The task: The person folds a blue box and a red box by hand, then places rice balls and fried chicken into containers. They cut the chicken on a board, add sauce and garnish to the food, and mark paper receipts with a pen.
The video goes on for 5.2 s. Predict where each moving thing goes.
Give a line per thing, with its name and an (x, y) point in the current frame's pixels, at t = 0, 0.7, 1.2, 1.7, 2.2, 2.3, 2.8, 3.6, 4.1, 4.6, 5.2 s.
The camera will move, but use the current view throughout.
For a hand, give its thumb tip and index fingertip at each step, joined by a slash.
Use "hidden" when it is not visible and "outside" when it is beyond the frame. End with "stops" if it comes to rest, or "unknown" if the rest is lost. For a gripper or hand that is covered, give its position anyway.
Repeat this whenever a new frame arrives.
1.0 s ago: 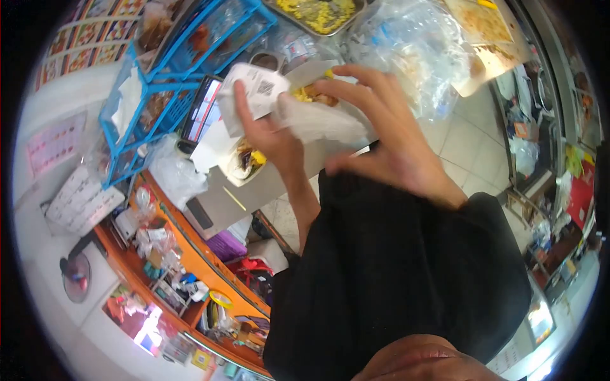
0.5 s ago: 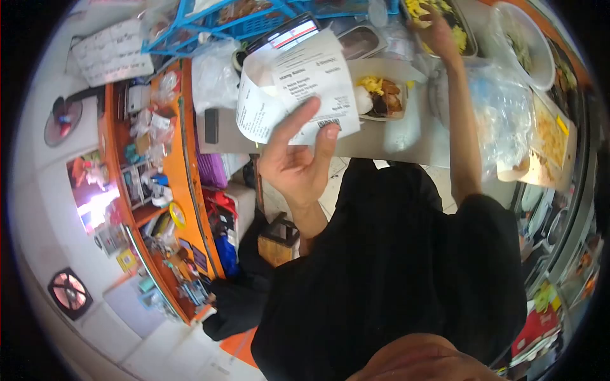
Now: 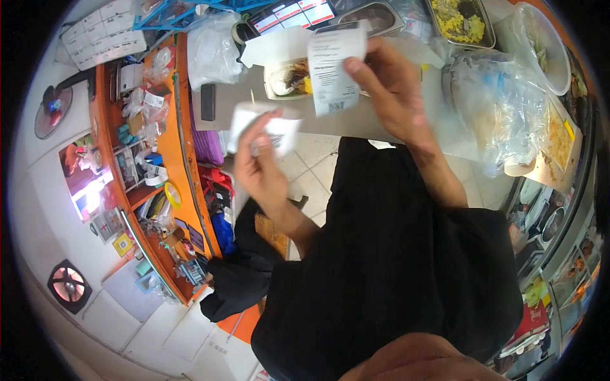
white paper receipt: (336, 69) (319, 70) stops
white paper receipt: (265, 130) (162, 129) (160, 129) (259, 107) (258, 103) (257, 101) (256, 98) (256, 98) (253, 97) (259, 109) (519, 169)
pale yellow pen: (253, 96) (241, 116) (234, 129) (261, 119) (261, 116) (260, 116) (260, 121) (263, 122) (261, 116) (270, 131) (542, 174)
left hand: (266, 133)/(263, 115) (167, 142)/(165, 131) (172, 138)/(153, 118) (264, 113)/(259, 95) (262, 109)/(253, 91) (262, 110)/(253, 91) (263, 111)/(254, 90) (264, 112)/(254, 90) (260, 107)/(250, 89) (260, 101)/(256, 85) (324, 69)/(326, 54)
right hand: (340, 64)/(339, 60) (249, 102)/(250, 92) (245, 119)/(243, 116) (262, 110)/(263, 107) (256, 110)/(259, 110) (256, 110)/(259, 110) (256, 113)/(259, 112) (258, 114)/(262, 113) (254, 106)/(258, 109) (261, 119)/(273, 122) (533, 178)/(531, 180)

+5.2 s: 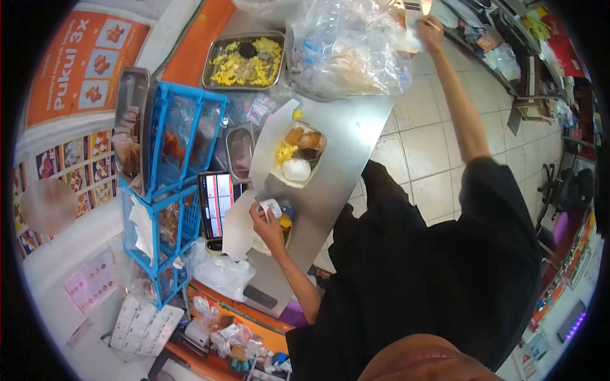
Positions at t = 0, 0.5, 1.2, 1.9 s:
white paper receipt: (271, 208) (286, 272) stops
pale yellow pen: (416, 7) (455, 88) (290, 280) (271, 269)
left hand: (270, 208)/(258, 201) (279, 272)/(265, 271) (275, 270)/(260, 270) (292, 282)/(286, 282)
right hand: (421, 18)/(423, 20) (430, 62)/(415, 60) (287, 282)/(281, 278) (266, 271)/(257, 265)

